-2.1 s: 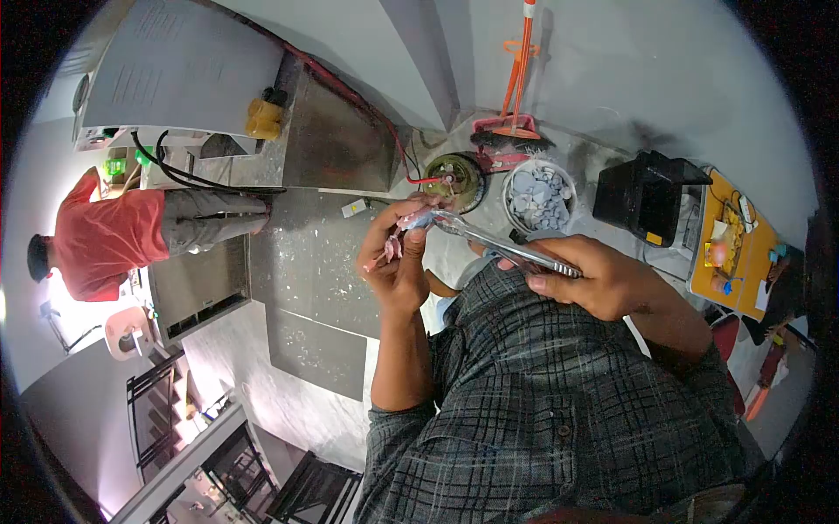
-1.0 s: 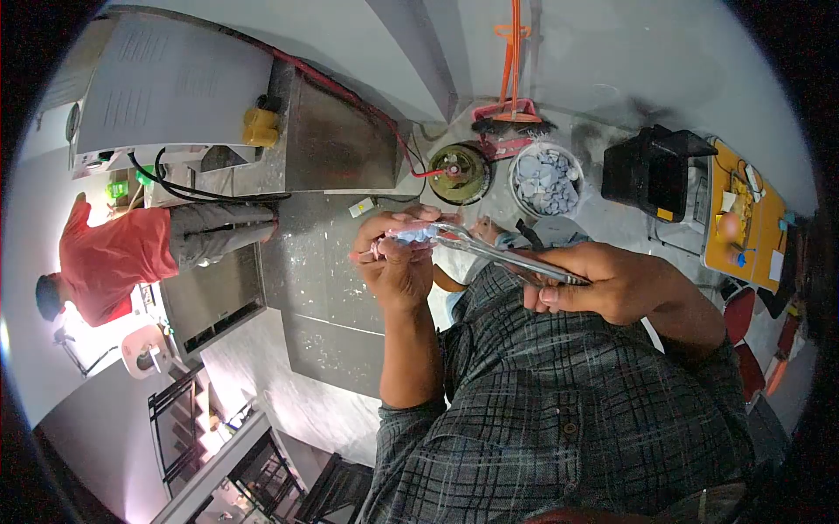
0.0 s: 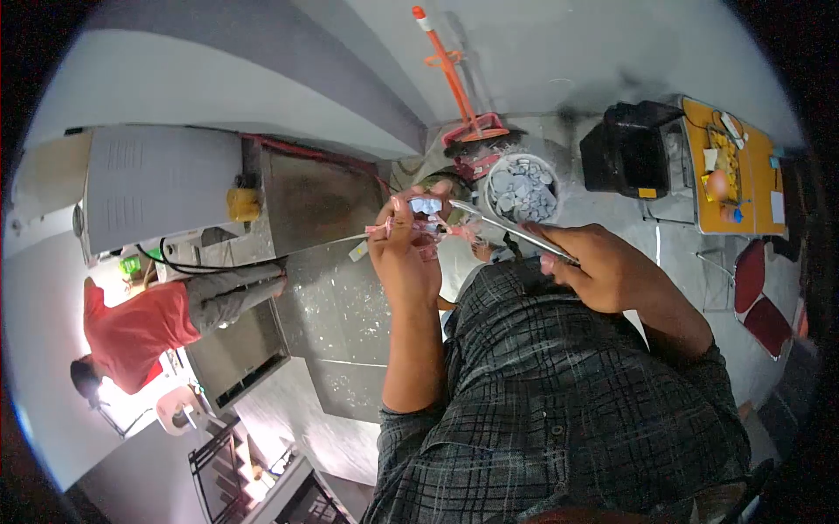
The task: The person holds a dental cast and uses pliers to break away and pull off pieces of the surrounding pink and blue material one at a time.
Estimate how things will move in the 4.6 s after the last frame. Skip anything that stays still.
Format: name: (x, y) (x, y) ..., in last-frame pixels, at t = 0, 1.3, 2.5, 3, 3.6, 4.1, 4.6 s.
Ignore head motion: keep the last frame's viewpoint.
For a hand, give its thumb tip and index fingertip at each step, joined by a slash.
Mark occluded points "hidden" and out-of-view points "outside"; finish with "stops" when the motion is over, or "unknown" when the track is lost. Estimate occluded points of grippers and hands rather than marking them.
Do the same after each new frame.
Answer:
silver metal pliers: (515, 232) (534, 245) (503, 240) (504, 258) (501, 271) (495, 265) (489, 252)
pink and blue dental cast: (419, 221) (452, 236) (432, 231) (413, 235) (409, 260) (410, 258) (407, 250)
left hand: (392, 196)/(413, 183) (479, 224)/(464, 193) (452, 222)/(438, 195) (358, 230)/(397, 192) (396, 255)/(413, 223) (406, 247)/(420, 223) (406, 232)/(418, 217)
right hand: (550, 258)/(531, 238) (565, 275)/(534, 246) (526, 271)/(525, 267) (546, 310)/(508, 251) (548, 311)/(502, 266) (529, 297)/(494, 261) (517, 276)/(495, 259)

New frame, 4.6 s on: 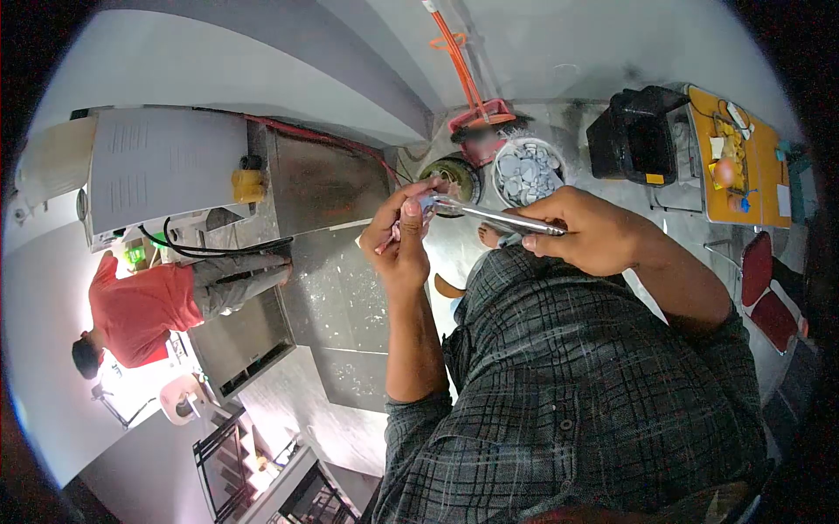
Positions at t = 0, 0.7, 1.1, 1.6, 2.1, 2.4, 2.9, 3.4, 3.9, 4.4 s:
silver metal pliers: (499, 217) (503, 199) (501, 228) (492, 241) (480, 244) (463, 262) (464, 259) (479, 171) (467, 263) (478, 256)
pink and blue dental cast: (414, 216) (405, 195) (405, 209) (411, 228) (390, 228) (396, 242) (388, 240) (394, 230) (392, 239) (401, 258)
left hand: (414, 195)/(426, 183) (335, 203)/(382, 152) (337, 206)/(387, 162) (366, 200)/(424, 188) (325, 258)/(378, 183) (331, 232)/(388, 193) (331, 208)/(365, 196) (361, 208)/(349, 183) (330, 197)/(374, 183) (325, 206)/(421, 202)
right hand: (529, 242)/(505, 225) (539, 254)/(507, 215) (549, 275)/(514, 249) (539, 273)/(506, 234) (528, 289)/(486, 261) (516, 304)/(469, 277) (521, 297)/(469, 280) (510, 225)/(479, 188) (521, 305)/(476, 279) (528, 290)/(491, 274)

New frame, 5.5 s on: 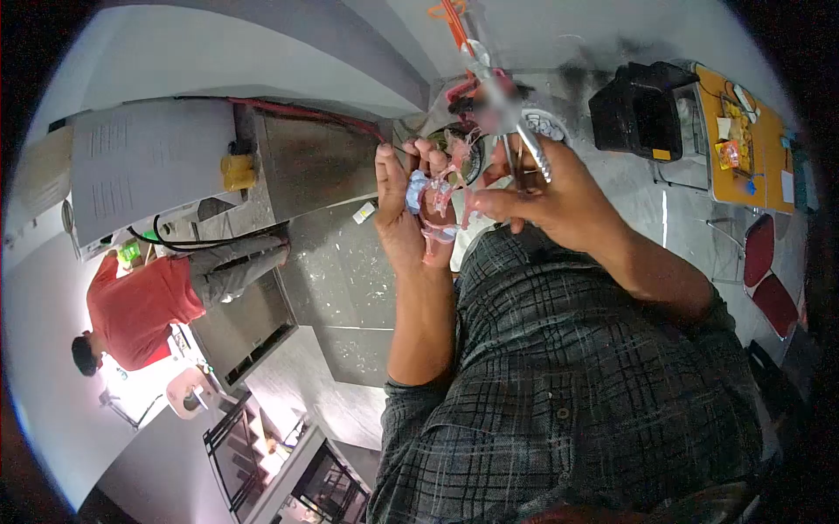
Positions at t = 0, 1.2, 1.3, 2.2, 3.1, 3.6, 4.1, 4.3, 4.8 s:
silver metal pliers: (509, 111) (521, 225) (522, 223) (515, 175) (493, 139) (485, 145) (484, 151) stops
pink and blue dental cast: (437, 200) (433, 244) (433, 242) (429, 234) (444, 196) (438, 202) (441, 213) stops
left hand: (385, 159)/(389, 147) (352, 178)/(468, 172) (357, 176)/(464, 169) (366, 163)/(467, 171) (413, 201)/(434, 180) (408, 209)/(426, 187) (417, 225)/(431, 202) stops
right hand: (485, 198)/(491, 163) (577, 253)/(529, 210) (577, 245)/(530, 203) (555, 210)/(526, 193) (495, 190)/(490, 170) (489, 197)/(482, 174) (491, 203)/(480, 182) (490, 206)/(481, 189) (491, 210)/(482, 189)

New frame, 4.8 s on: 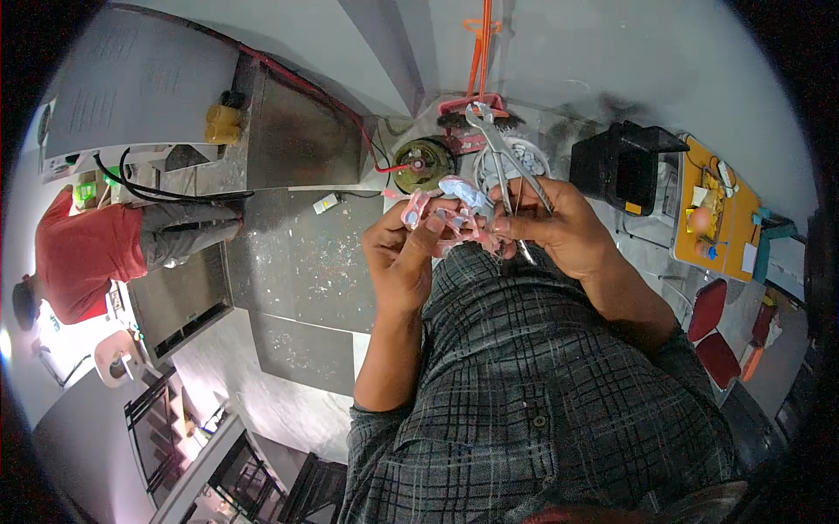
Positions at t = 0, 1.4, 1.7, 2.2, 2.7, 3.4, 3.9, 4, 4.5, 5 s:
silver metal pliers: (507, 166) (498, 169) (497, 165) (485, 228) (475, 247) (478, 241) (499, 215) (512, 201) (505, 218) (486, 210)
pink and blue dental cast: (455, 214) (435, 231) (394, 221) (359, 215) (364, 233) (378, 230) (397, 203) (398, 201) (408, 191) (405, 195)
left hand: (433, 214)/(444, 200) (429, 230)/(428, 167) (365, 214)/(393, 171) (347, 202)/(358, 164) (357, 238)/(353, 195) (379, 221)/(392, 192) (381, 177)/(406, 163) (369, 172)/(408, 157) (408, 184)/(423, 154) (425, 187)/(423, 158)
right hand: (502, 220)/(494, 199) (489, 226)/(484, 206) (503, 209)/(490, 184) (522, 267)/(487, 220) (516, 283)/(473, 242) (520, 274)/(493, 246) (534, 249)/(511, 247) (544, 237)/(519, 232) (543, 255)/(512, 216) (507, 237)/(481, 208)

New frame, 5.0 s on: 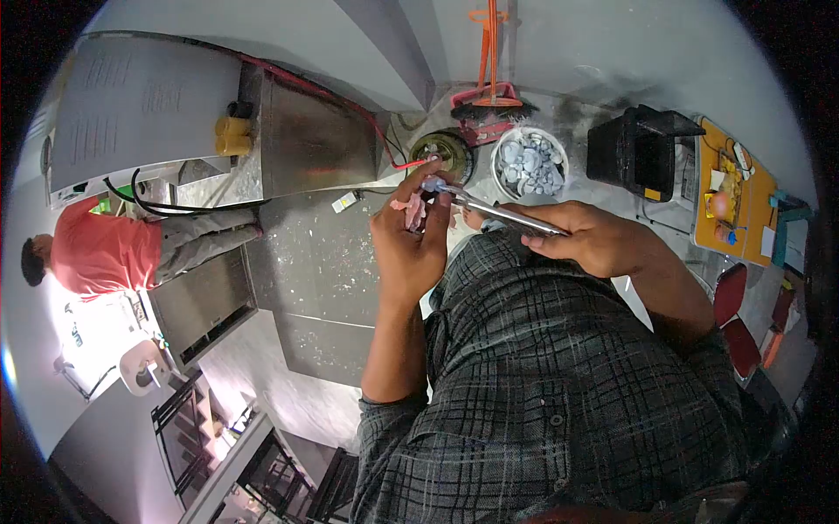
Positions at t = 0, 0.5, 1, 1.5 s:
pink and blue dental cast: (423, 203) (419, 191) (422, 186) (428, 191)
left hand: (443, 194)/(439, 164) (435, 188)/(428, 153) (439, 170)/(421, 146) (417, 176)/(422, 148)
right hand: (529, 242)/(501, 212) (524, 244)/(496, 208) (514, 246)/(499, 199) (542, 252)/(519, 203)

